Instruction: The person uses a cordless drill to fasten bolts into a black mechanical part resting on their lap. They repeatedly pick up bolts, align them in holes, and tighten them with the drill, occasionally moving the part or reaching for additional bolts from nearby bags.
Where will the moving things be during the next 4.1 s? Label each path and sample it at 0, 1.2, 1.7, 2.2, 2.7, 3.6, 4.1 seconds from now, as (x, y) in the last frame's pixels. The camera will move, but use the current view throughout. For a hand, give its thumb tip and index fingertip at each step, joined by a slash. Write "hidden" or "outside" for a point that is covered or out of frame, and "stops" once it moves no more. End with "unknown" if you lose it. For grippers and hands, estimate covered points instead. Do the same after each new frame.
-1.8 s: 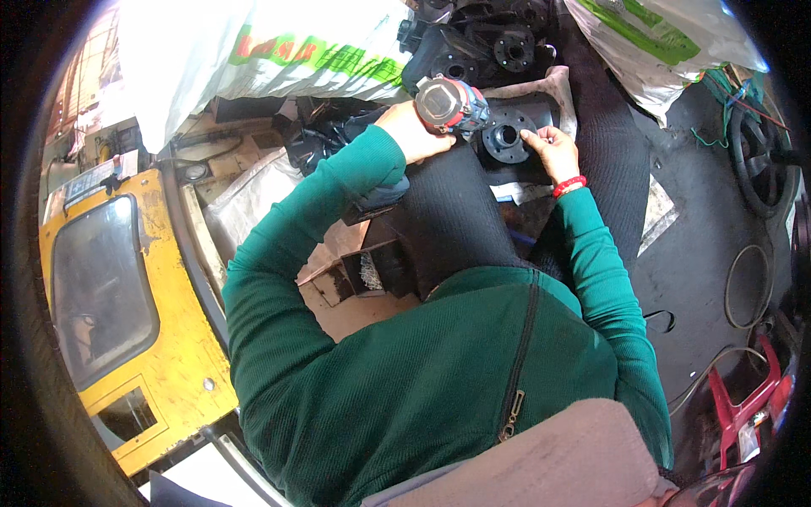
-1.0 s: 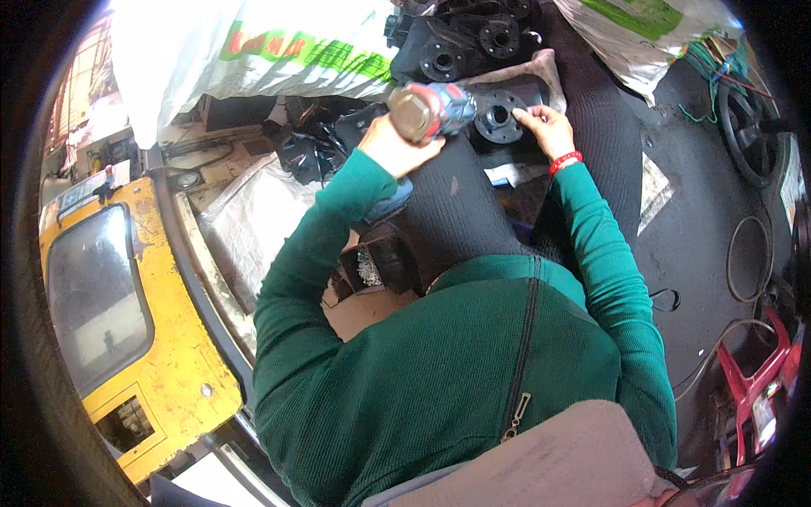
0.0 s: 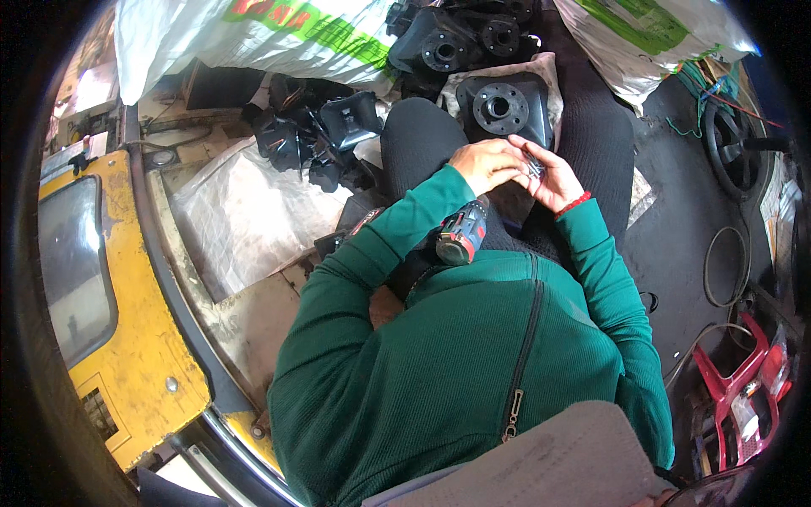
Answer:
left hand: (516, 173)/(519, 164) (483, 122)/(478, 117) (517, 150)/(519, 138) (524, 157)/(523, 143) (511, 124)/(518, 114) (510, 85)/(506, 77) (514, 97)/(503, 80)
right hand: (532, 144)/(510, 140) (533, 134)/(513, 134) (543, 131)/(512, 135) (538, 131)/(516, 137) (544, 134)/(521, 132) (539, 138)/(522, 128) (542, 115)/(533, 112)

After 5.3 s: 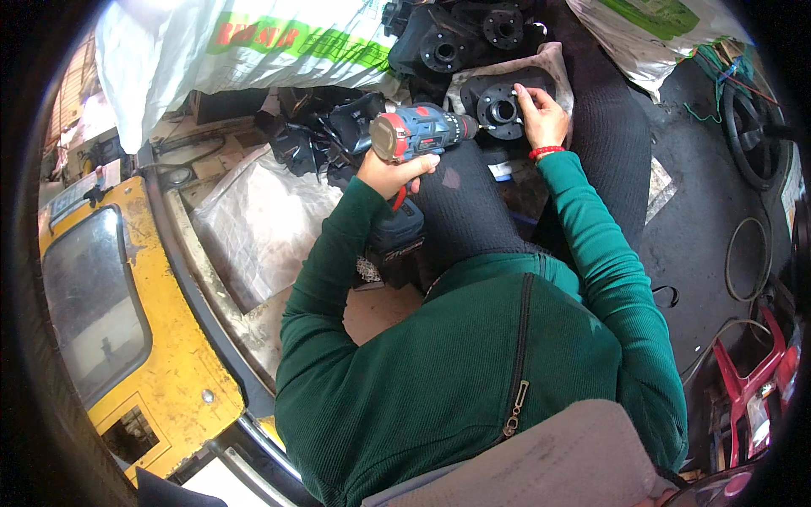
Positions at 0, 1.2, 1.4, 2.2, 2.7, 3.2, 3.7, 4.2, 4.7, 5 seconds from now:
blue and red cordless drill: (413, 134) (429, 117) (439, 122) (432, 108) (448, 100) (466, 86) (469, 88) (447, 126) (459, 123) (475, 133)
black plastic part with round flange: (503, 110) (508, 110) (507, 105) (509, 101) (519, 104) (519, 99) (520, 101) (519, 108) (518, 103) (520, 99)
left hand: (434, 159)/(431, 150) (441, 154)/(425, 141) (447, 156)/(435, 124) (448, 146)/(429, 102) (461, 133)/(442, 95) (470, 117)/(464, 88) (476, 122)/(465, 95) (464, 161)/(441, 141) (470, 161)/(454, 127) (471, 164)/(465, 129)
right hand: (518, 89)/(523, 94) (515, 87)/(519, 93) (516, 90)/(520, 95) (515, 93)/(519, 97) (515, 93)/(518, 98) (524, 90)/(520, 98) (522, 89)/(522, 93) (515, 128)/(519, 117) stops

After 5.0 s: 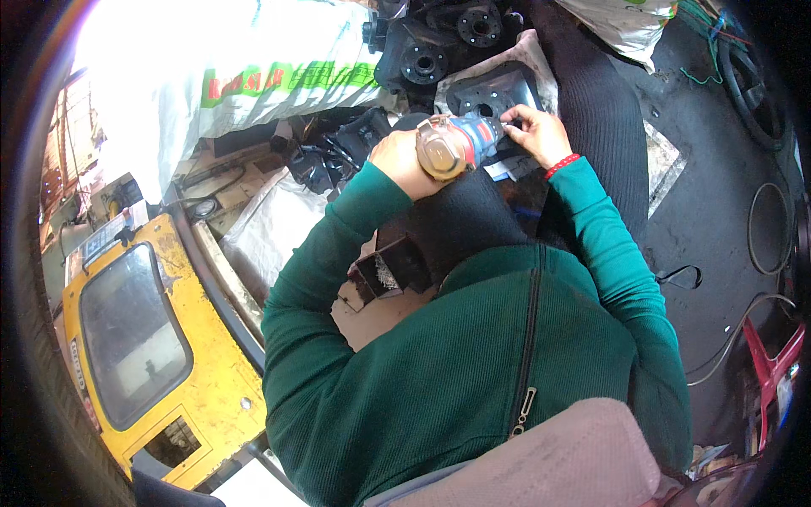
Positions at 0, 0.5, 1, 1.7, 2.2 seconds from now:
blue and red cordless drill: (455, 144) (466, 151) (454, 140) (367, 213) (343, 240)
black plastic part with round flange: (489, 105) (490, 116) (505, 102) (428, 34) hidden
left hand: (455, 176)/(446, 142) (456, 179)/(450, 154) (461, 178)/(442, 142) (388, 228)/(386, 206) (375, 255)/(368, 241)
right hand: (505, 129)/(506, 122) (501, 107)/(520, 128) (510, 93)/(527, 113) (419, 7)/(438, 9) (478, 41)/(481, 35)

